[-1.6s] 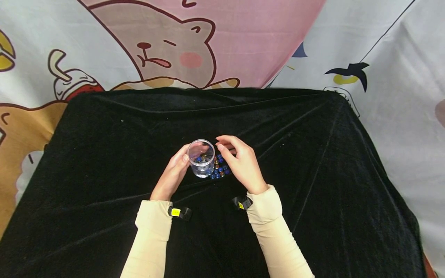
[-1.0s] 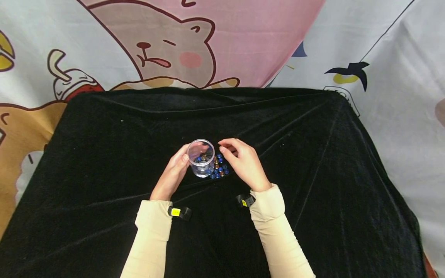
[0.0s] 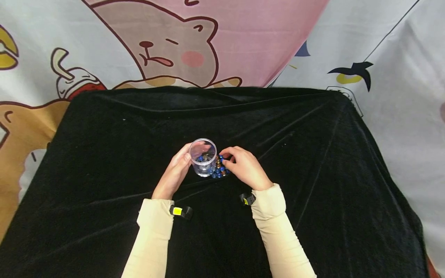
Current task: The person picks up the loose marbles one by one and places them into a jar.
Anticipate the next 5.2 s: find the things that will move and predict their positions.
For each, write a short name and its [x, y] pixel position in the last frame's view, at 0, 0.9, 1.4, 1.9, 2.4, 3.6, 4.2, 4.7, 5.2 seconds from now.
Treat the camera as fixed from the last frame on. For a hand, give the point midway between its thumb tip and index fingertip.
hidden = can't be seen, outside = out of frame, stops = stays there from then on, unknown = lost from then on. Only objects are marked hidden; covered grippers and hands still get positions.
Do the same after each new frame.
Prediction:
bright blue glass marble: [222, 161] [223, 162] [223, 162] [224, 164] [224, 159] [224, 145] [222, 142] [212, 147] [206, 148]
right hand: [227, 158] [228, 162] [228, 162] [228, 164] [229, 158] [228, 144] [225, 141] [216, 146] [209, 147]

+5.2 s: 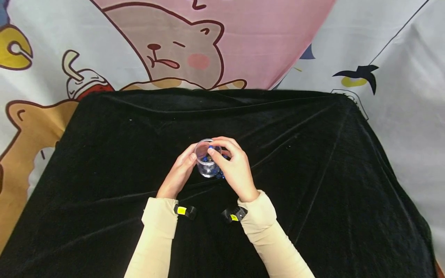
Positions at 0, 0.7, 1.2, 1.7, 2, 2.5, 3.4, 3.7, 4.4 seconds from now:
right hand: [214, 147] [214, 148] [219, 145] [230, 139] [234, 140] [233, 145] [233, 160] [233, 163] [234, 165]

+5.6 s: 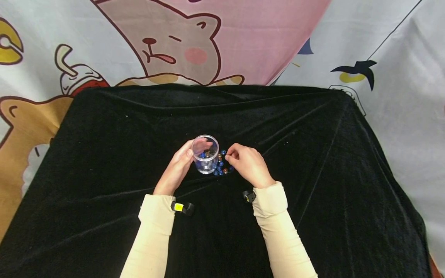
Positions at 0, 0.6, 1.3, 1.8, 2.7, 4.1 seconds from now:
dark blue glass marble: [227, 155] [228, 148] [226, 138] [220, 138] [208, 143] hidden
right hand: [232, 156] [231, 148] [229, 137] [222, 138] [212, 142] [231, 136]

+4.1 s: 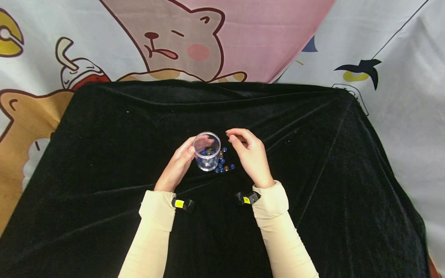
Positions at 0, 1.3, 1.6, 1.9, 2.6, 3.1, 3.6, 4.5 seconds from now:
blue glass marble: [232, 166] [232, 166] [231, 165] [230, 165] [228, 164] [229, 157] [229, 147] [220, 138]
right hand: [234, 134] [232, 154] [231, 159] [233, 161] [232, 163] [233, 156] [233, 146] [224, 138]

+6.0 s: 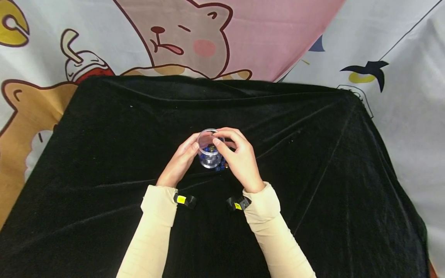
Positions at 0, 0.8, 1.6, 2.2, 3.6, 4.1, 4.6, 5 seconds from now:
right hand: [219, 138] [220, 138] [232, 132] [233, 135] [232, 150] [233, 153] stops

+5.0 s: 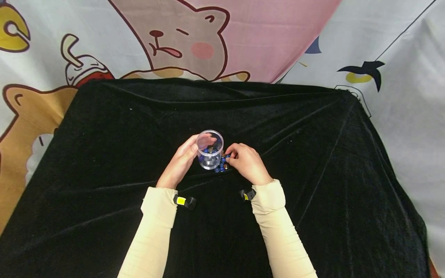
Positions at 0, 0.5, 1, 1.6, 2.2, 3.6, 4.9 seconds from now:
teal-blue glass marble: [227, 156] [228, 151] [230, 142] [229, 136] [223, 135] hidden hidden
right hand: [232, 157] [233, 151] [236, 141] [233, 135] [227, 135] [215, 141] [226, 134]

